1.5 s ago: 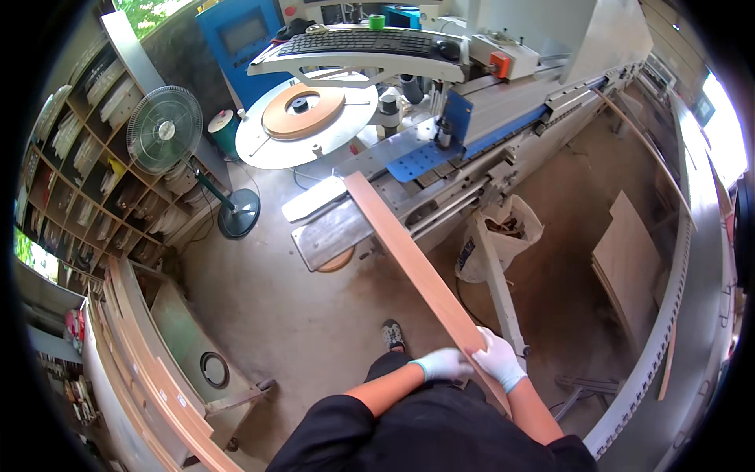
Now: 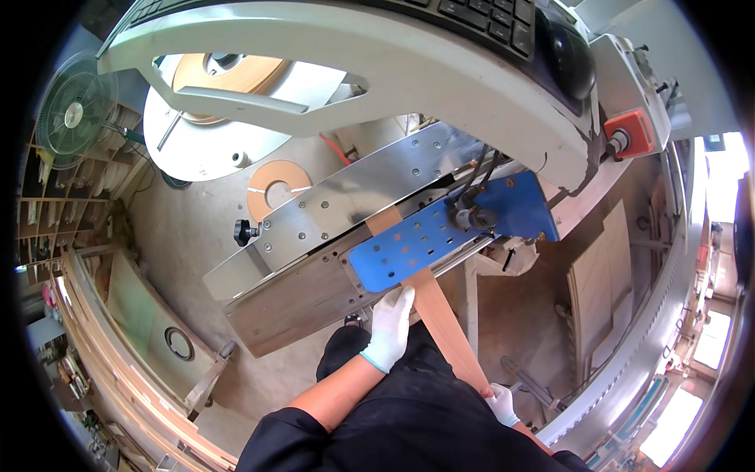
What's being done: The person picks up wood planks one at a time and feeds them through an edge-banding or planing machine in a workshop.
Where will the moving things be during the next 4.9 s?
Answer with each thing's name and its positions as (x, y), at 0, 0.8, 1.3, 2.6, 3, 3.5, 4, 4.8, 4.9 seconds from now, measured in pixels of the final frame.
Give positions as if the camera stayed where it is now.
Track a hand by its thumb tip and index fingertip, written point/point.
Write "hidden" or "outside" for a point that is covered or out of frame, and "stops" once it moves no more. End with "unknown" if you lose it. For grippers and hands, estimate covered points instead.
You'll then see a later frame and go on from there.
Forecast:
long wood plank: (451, 337) (534, 311) (622, 404) stops
long wood plank with white label and red mark: hidden hidden hidden hidden (142, 390) (154, 375) (153, 416) (183, 409) (202, 425)
left hand: (409, 287)/(416, 292) (481, 229)/(482, 232) (404, 282)/(402, 285) (248, 398)/(245, 390) (215, 422)/(206, 419) (269, 435)/(280, 434) (238, 457)/(242, 451) (192, 378)/(204, 368) (192, 377)/(202, 367)
right hand: (481, 386)/(488, 394) (535, 337)/(536, 349) (525, 311)/(534, 298) (392, 416)/(391, 414) (397, 403)/(397, 406) (292, 407)/(294, 400) (233, 423)/(234, 414) outside/(345, 468) outside

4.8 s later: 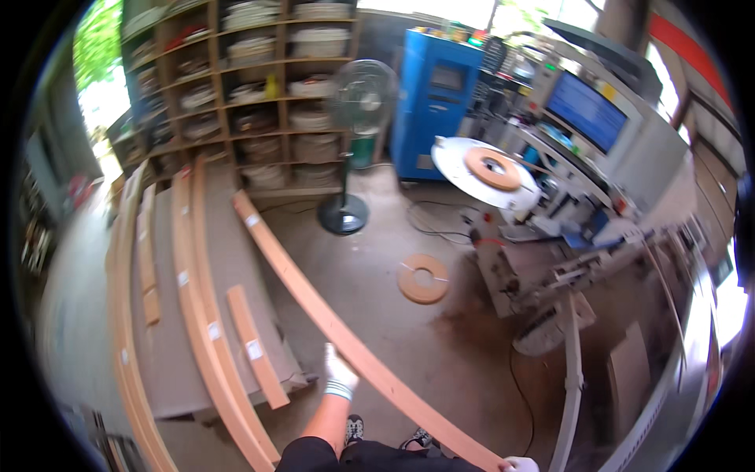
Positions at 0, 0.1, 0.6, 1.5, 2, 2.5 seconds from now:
long wood plank with white label and red mark: (344, 341) (370, 364) (525, 379) (560, 301) (576, 292) (582, 276)
left hand: (333, 343)/(353, 341) (339, 339)/(354, 338) (494, 344)/(498, 346) (550, 370)/(546, 373) (541, 276)/(539, 286) (546, 280)/(545, 287)
right hand: (499, 462)/(497, 463) outside outside (563, 341)/(565, 335) (573, 352)/(571, 361) (581, 347)/(580, 364)

